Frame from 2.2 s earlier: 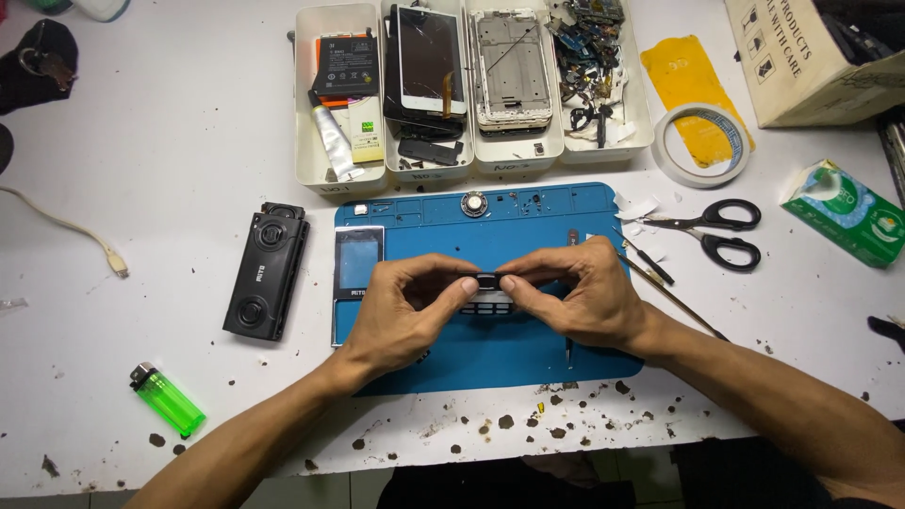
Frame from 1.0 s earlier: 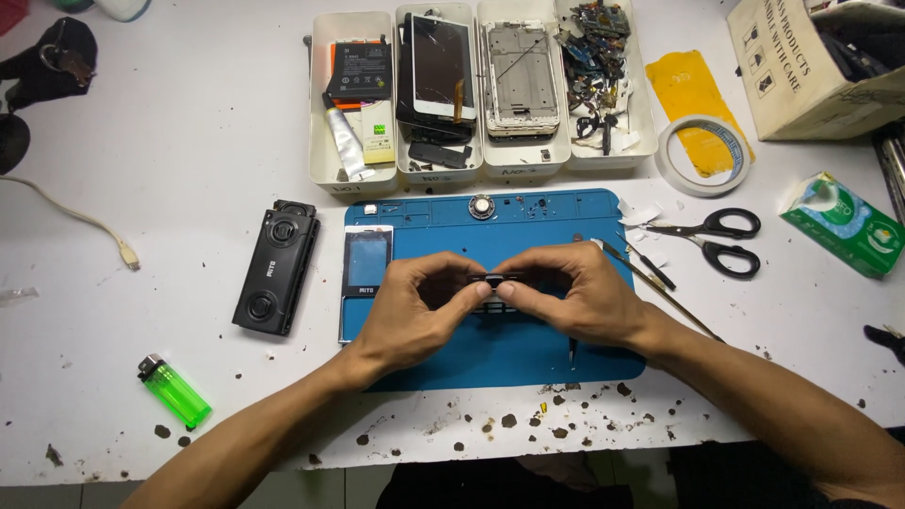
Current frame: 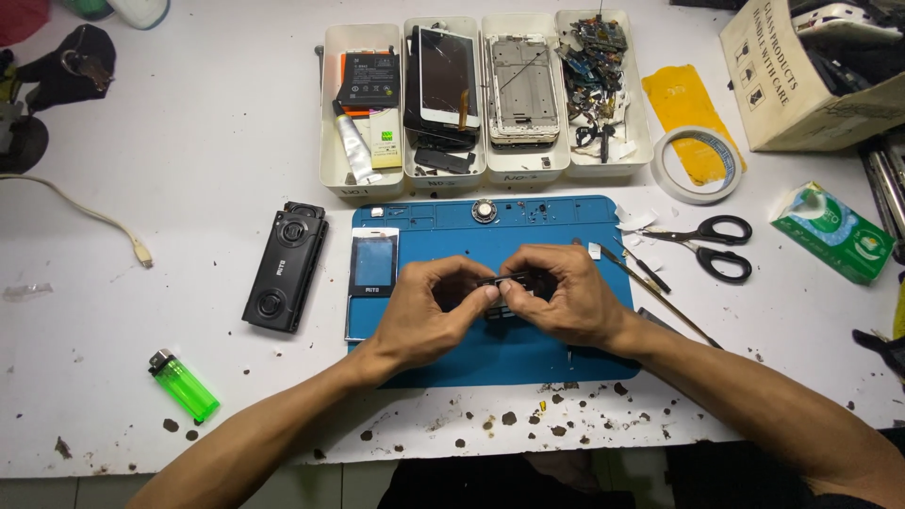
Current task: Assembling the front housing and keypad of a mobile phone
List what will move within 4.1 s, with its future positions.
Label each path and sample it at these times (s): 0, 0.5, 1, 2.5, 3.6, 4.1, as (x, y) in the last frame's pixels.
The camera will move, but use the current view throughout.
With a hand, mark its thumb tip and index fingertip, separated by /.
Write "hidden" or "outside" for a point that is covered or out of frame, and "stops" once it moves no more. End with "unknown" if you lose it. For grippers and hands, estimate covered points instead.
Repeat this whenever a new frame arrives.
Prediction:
left hand: (496, 290)/(505, 278) (489, 280)/(497, 278) (482, 268)/(498, 283) (469, 265)/(485, 277) (483, 293)/(494, 274) (468, 264)/(485, 274)
right hand: (502, 280)/(493, 284) (513, 275)/(499, 278) (506, 278)/(500, 281) (514, 272)/(501, 282) (517, 275)/(508, 297) (517, 277)/(510, 294)

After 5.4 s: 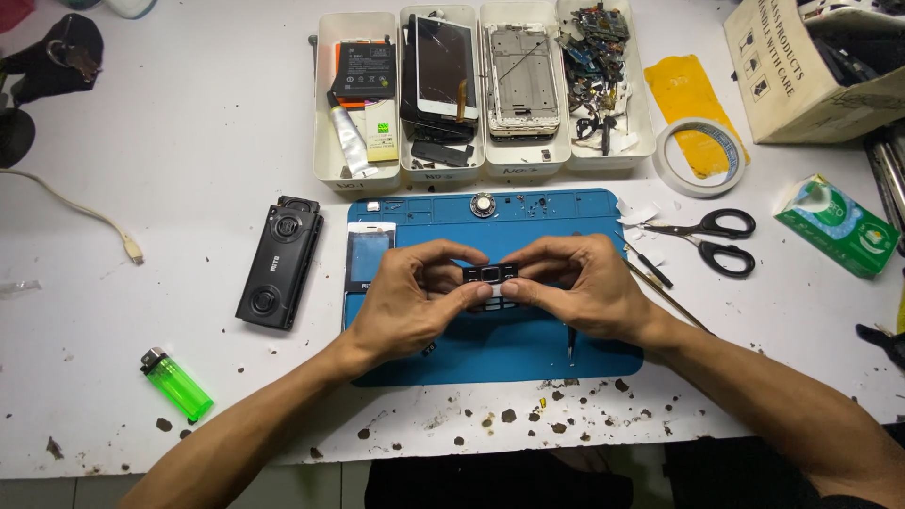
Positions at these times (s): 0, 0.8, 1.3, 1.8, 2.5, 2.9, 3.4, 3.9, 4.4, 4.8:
black and white phone keypad: (491, 287) (511, 251) (509, 255) (518, 251) (502, 261) (496, 269) (492, 268) (494, 270) stops
phone front housing with screen window: (365, 277) (373, 278) (376, 276) (380, 234) (489, 222) (484, 228) (483, 227) (484, 228) stops
left hand: (483, 289)/(486, 258) (393, 272)/(338, 243) (391, 275)/(343, 244) (362, 220)/(371, 193) (466, 225)/(481, 193) (462, 227)/(477, 194) (462, 231)/(477, 195) stops
right hand: (510, 290)/(502, 266) (528, 256)/(515, 222) (529, 257)/(521, 222) (547, 242)/(533, 225) (530, 256)/(525, 235) (525, 260)/(516, 243) (516, 261)/(514, 245) (516, 263)/(516, 244) (518, 268)/(509, 251) (518, 261)/(508, 260)

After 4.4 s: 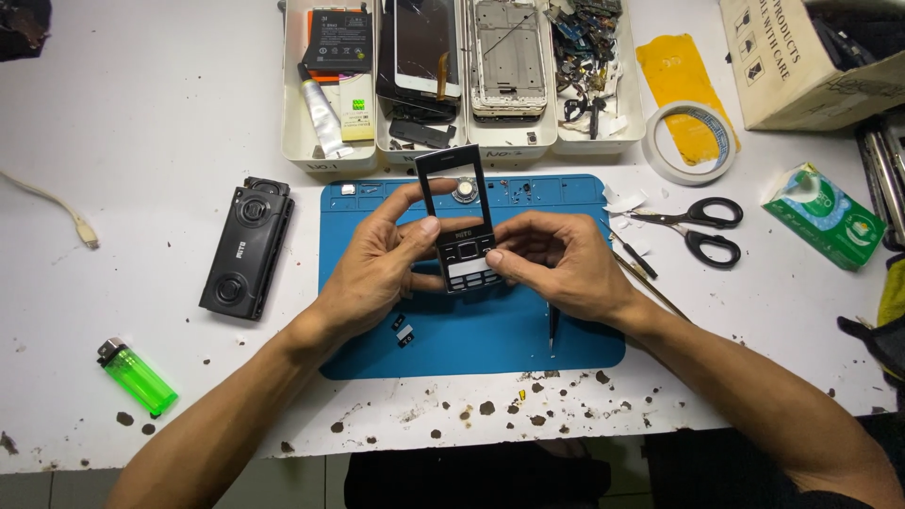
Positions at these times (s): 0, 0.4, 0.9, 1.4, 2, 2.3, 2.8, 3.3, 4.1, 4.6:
phone front housing with screen window: (460, 221) (461, 223) (467, 227) (468, 230) (476, 212) (473, 217) (473, 227) (473, 223) (477, 228) (483, 231)
left hand: (439, 220)/(458, 180) (437, 224)/(457, 186) (447, 242)/(465, 195) (444, 260)/(463, 194) (446, 247)/(470, 218) (445, 251)/(463, 226) (441, 258)/(458, 240) (441, 250)/(461, 228) (449, 261)/(465, 233) (448, 251)/(472, 232)
right hand: (495, 258)/(487, 240) (496, 251)/(485, 249) (497, 254)/(493, 254) (493, 257)/(487, 256) (503, 235)/(494, 238) (500, 242)/(492, 240) (492, 248)/(495, 258) (501, 261)/(489, 253) (508, 261)/(488, 255) (503, 261)/(494, 261)

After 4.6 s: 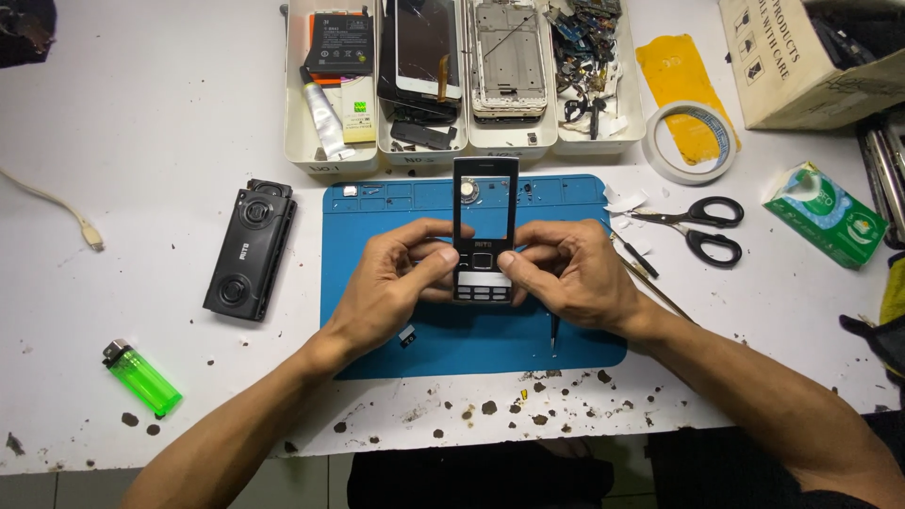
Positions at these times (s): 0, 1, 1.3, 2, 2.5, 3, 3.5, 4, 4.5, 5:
black and white phone keypad: (482, 276) (476, 269) (475, 273) (478, 254) (477, 265) (475, 260) (477, 264) (475, 259) (479, 270) (478, 272)
phone front housing with screen window: (484, 230) (478, 223) (477, 229) (484, 208) (480, 220) (478, 215) (478, 220) (479, 215) (478, 225) (477, 227)
left hand: (450, 251)/(473, 232) (441, 236)/(468, 223) (471, 276)/(471, 235) (453, 268)/(455, 217) (465, 269)/(467, 238) (457, 263)/(469, 242) (461, 265)/(469, 244) (452, 260)/(470, 234) (455, 252)/(469, 244) (455, 253)/(467, 242)
right hand: (504, 261)/(496, 260) (503, 263)/(487, 242) (490, 277)/(484, 251) (498, 255)/(490, 225) (490, 270)/(483, 233) (492, 264)/(487, 232) (498, 269)/(488, 235) (503, 264)/(487, 230) (503, 260)/(489, 243) (501, 260)/(494, 254)

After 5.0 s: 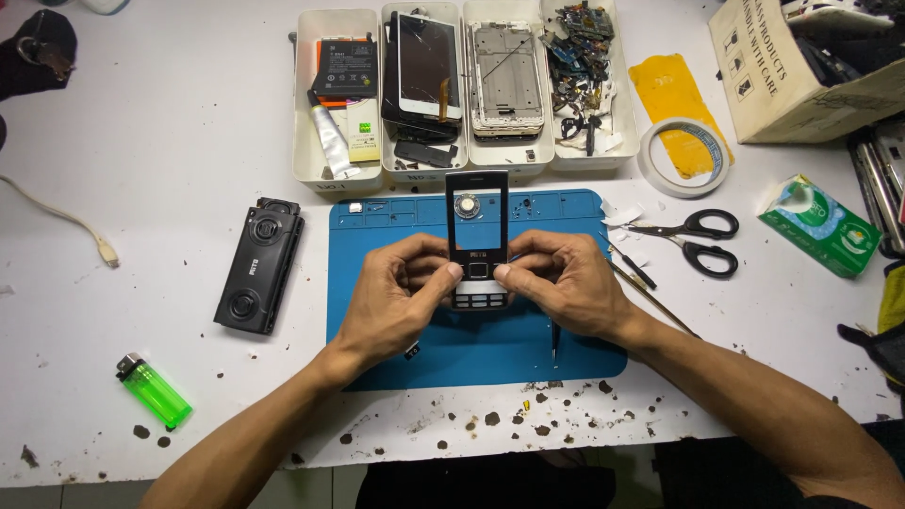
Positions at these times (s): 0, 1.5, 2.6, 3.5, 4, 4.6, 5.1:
black and white phone keypad: (479, 286) (491, 265) (481, 289) (476, 287) (483, 281) stops
phone front housing with screen window: (478, 242) (490, 223) (476, 248) (471, 249) (478, 239) stops
left hand: (457, 268)/(469, 257) (400, 218)/(408, 196) (436, 218)/(449, 177) (443, 233)/(454, 196) (426, 211)/(440, 176) (471, 271)/(481, 242) (451, 249)/(475, 226)
right hand: (501, 273)/(494, 268) (512, 245)/(504, 227) (499, 271)/(490, 252) (496, 272)/(485, 257) (503, 263)/(494, 244) (496, 267)/(496, 252) (514, 243)/(492, 238)

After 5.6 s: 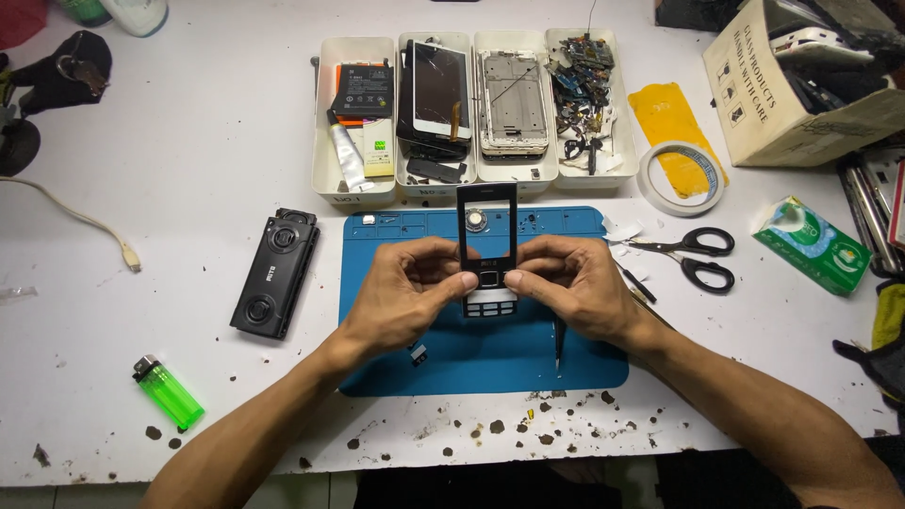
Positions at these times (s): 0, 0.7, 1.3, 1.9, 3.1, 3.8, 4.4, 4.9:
right hand: (508, 279)/(502, 262) (508, 280)/(503, 250) (507, 285)/(501, 255) (509, 269)/(503, 289) (510, 275)/(507, 281) (515, 269)/(499, 266) (518, 272)/(493, 262) (501, 284)/(491, 256)

